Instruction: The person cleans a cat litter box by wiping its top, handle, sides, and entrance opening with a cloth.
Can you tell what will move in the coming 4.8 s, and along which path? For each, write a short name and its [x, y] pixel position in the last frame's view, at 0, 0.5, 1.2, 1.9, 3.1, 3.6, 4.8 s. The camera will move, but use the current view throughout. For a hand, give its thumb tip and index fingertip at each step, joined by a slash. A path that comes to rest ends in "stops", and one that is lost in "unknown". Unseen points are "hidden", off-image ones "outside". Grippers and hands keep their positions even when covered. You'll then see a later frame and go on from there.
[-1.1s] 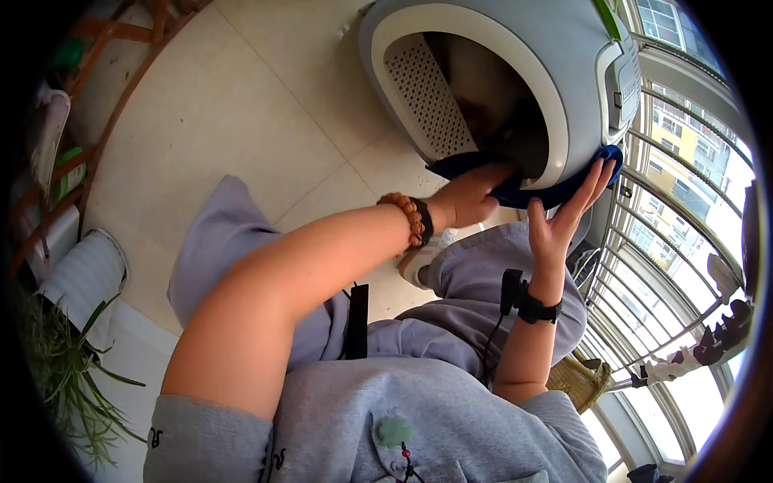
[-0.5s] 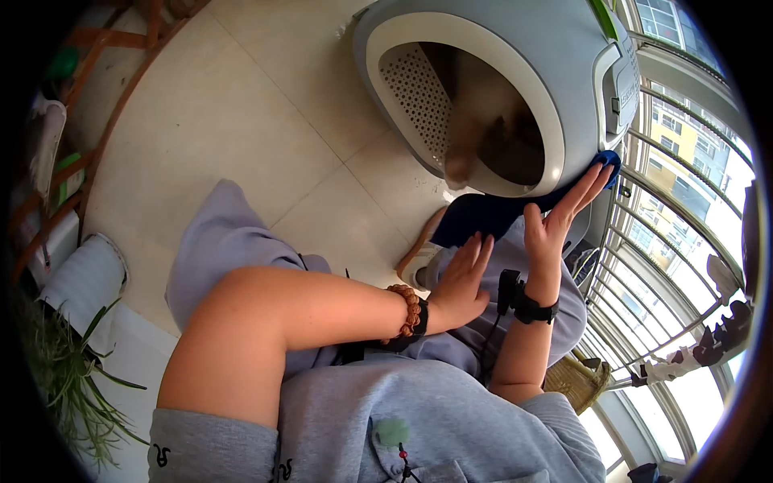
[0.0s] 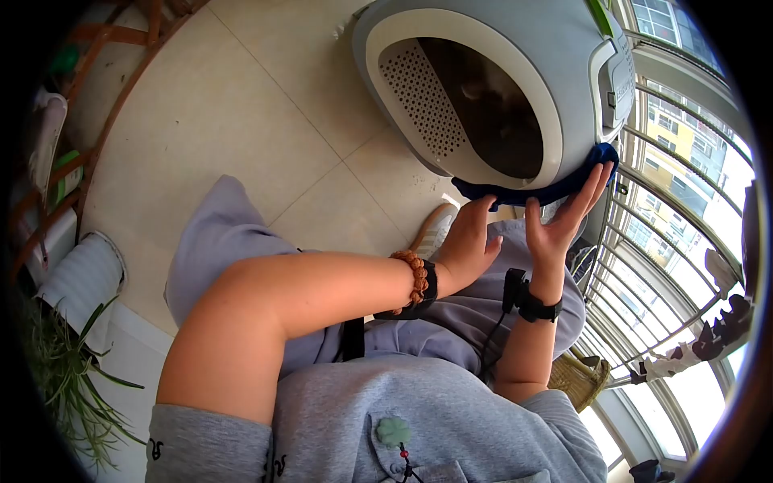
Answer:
dark blue cloth: [531, 193] [512, 185] [506, 165] [500, 104] [482, 61] [473, 86] [302, 148]
left hand: [499, 238]/[493, 197] [495, 187]/[500, 166] [527, 221]/[557, 187] [500, 47]/[504, 9] [470, 22]/outside [475, 60]/[484, 5] [237, 88]/[224, 115]
right hand: [537, 199]/[600, 161] [512, 193]/[590, 160] [599, 177]/[615, 157] [517, 66]/[541, 17] [509, 49]/[530, 6] [513, 77]/[500, 25] [317, 16]/outside

